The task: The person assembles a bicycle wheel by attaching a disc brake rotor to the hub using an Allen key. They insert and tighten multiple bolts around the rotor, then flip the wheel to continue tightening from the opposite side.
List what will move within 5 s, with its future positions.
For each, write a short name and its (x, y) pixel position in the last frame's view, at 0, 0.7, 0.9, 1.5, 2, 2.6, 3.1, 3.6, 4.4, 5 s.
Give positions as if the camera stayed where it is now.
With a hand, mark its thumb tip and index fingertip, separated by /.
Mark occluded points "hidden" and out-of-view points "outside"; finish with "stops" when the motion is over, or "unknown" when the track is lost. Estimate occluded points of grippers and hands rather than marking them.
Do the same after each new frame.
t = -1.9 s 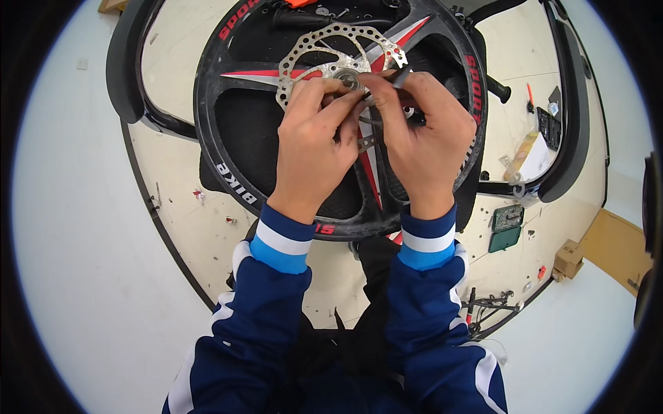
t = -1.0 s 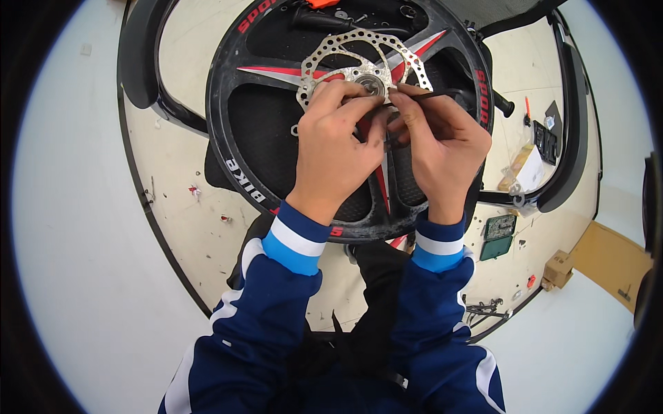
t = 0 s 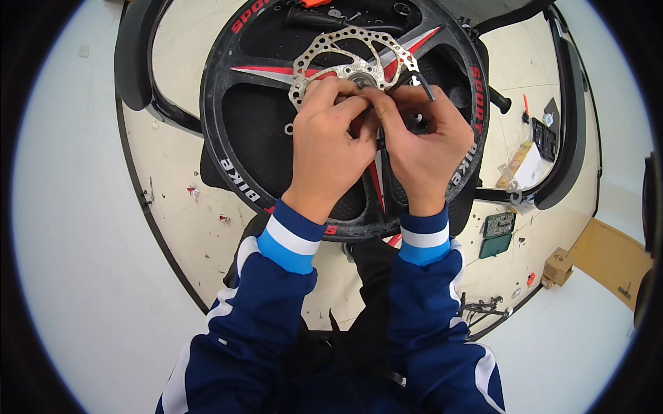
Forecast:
black three-spoke bicycle wheel: (345, 107) (345, 107) (345, 107) (345, 107) (345, 107) (345, 107) (345, 107) (345, 107) (332, 111) (334, 109)
black Allen key: (406, 83) (398, 85) (393, 83) (406, 97) (388, 100) (411, 87) (401, 103) (395, 92) (393, 96) (391, 108)
left hand: (366, 114)/(367, 98) (366, 113)/(365, 97) (367, 111)/(366, 95) (368, 115)/(372, 95) (365, 114)/(375, 100) (373, 106)/(378, 92) (333, 80)/(334, 69) (308, 73)/(285, 61) (332, 75)/(317, 67) (327, 82)/(321, 88)
right hand: (379, 98)/(389, 85) (383, 93)/(391, 76) (382, 103)/(386, 86) (387, 105)/(389, 82) (385, 106)/(387, 85) (393, 93)/(395, 74) (405, 113)/(404, 97) (413, 102)/(396, 94) (398, 104)/(402, 84) (387, 109)/(411, 110)

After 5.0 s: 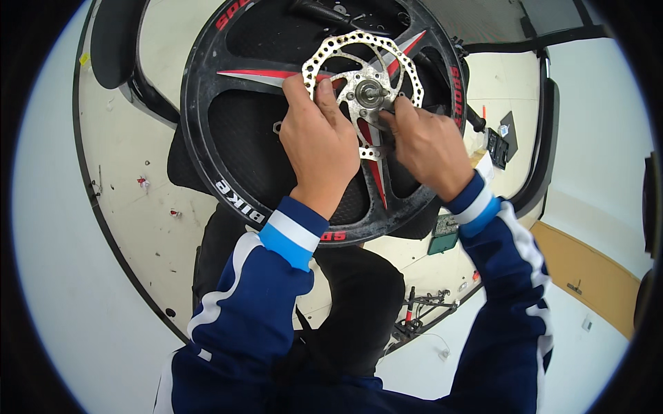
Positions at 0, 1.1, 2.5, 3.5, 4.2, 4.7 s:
black Allen key: (384, 116) (440, 118) (410, 146) (446, 136) (445, 141) (445, 129)
small rotor bolt: hidden (303, 166) (303, 166) (305, 171) (372, 115) (370, 116)
left hand: (329, 80)/(319, 85) (290, 91)/(280, 115) (295, 78)/(279, 76) (298, 176)/(298, 167) (359, 119)/(370, 108) (357, 122)/(368, 114)
right hand: (380, 117)/(403, 121) (431, 118)/(422, 126) (381, 137)/(397, 167) (455, 127)/(426, 127) (487, 133)/(453, 120) (471, 127)/(448, 113)

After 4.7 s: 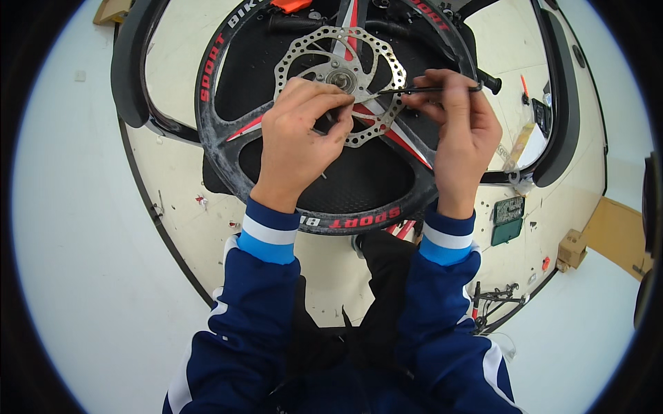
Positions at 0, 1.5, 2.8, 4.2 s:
black Allen key: (427, 90) (376, 75) (388, 86) (396, 86)
small rotor bolt: (353, 99) (354, 98) (340, 103) (352, 101)
left hand: (345, 109)/(350, 98) (353, 107)/(344, 79) (343, 109)/(336, 80) (351, 105)/(339, 85)
right hand: (451, 78)/(427, 73) (358, 85)/(368, 75) (366, 95)/(368, 85) (370, 94)/(377, 86)

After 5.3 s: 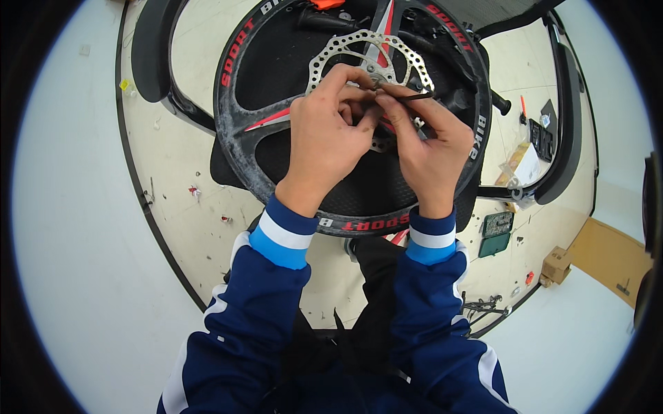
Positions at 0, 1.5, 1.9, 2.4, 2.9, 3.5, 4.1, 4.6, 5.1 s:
black Allen key: (410, 97) (404, 87) (420, 88) (423, 89) (422, 90) (418, 88) (411, 88) (406, 86) (402, 86)
right hand: (384, 101)/(390, 86) (380, 100)/(390, 91) (389, 93)/(398, 88) (395, 92)/(402, 85) (393, 94)/(399, 89) (387, 98)/(396, 91) stops

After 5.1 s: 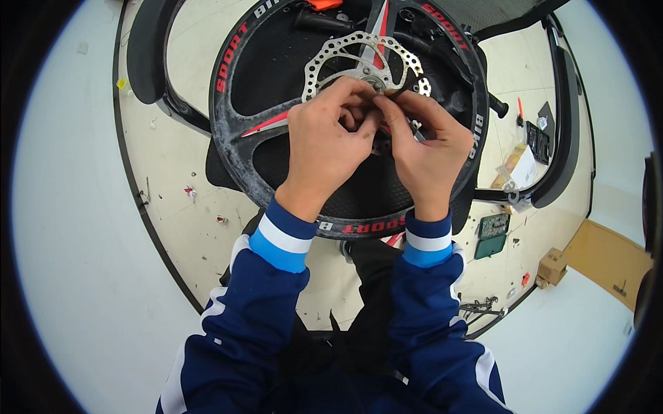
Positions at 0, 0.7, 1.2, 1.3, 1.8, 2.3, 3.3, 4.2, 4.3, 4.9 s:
black Allen key: (399, 90) (410, 94) (397, 83) (399, 85) (408, 96) (412, 95) (408, 97) (409, 90) (406, 90) (396, 84)
right hand: (384, 104)/(391, 91) (391, 104)/(389, 89) (387, 106)/(392, 93) (387, 107)/(393, 94) (388, 109)/(394, 96) (394, 107)/(396, 92) (390, 105)/(399, 96) (382, 101)/(388, 91) (378, 102)/(387, 91) (387, 99)/(396, 71)

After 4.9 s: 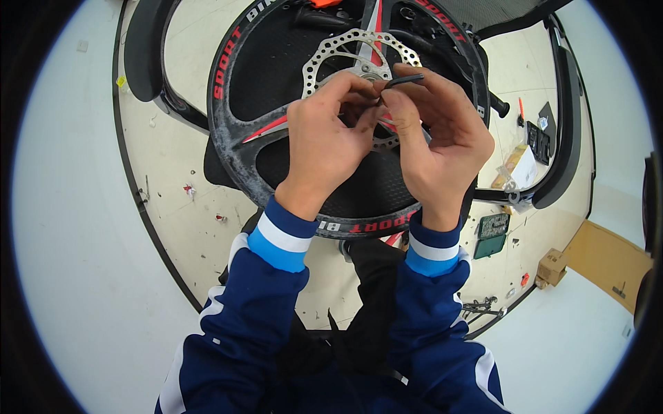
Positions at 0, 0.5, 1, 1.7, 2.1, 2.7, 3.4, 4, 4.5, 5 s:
black Allen key: (398, 82) (411, 80) (406, 86) (420, 90) (409, 90) (399, 80) (401, 70) (421, 77) (391, 76) (407, 82)
right hand: (389, 97)/(398, 68) (395, 92)/(430, 68) (394, 85)/(429, 95) (438, 85)/(453, 69) (421, 87)/(438, 70) (417, 90)/(426, 74) (413, 74)/(408, 61) (396, 79)/(420, 62) (390, 85)/(378, 67) (393, 95)/(398, 79)

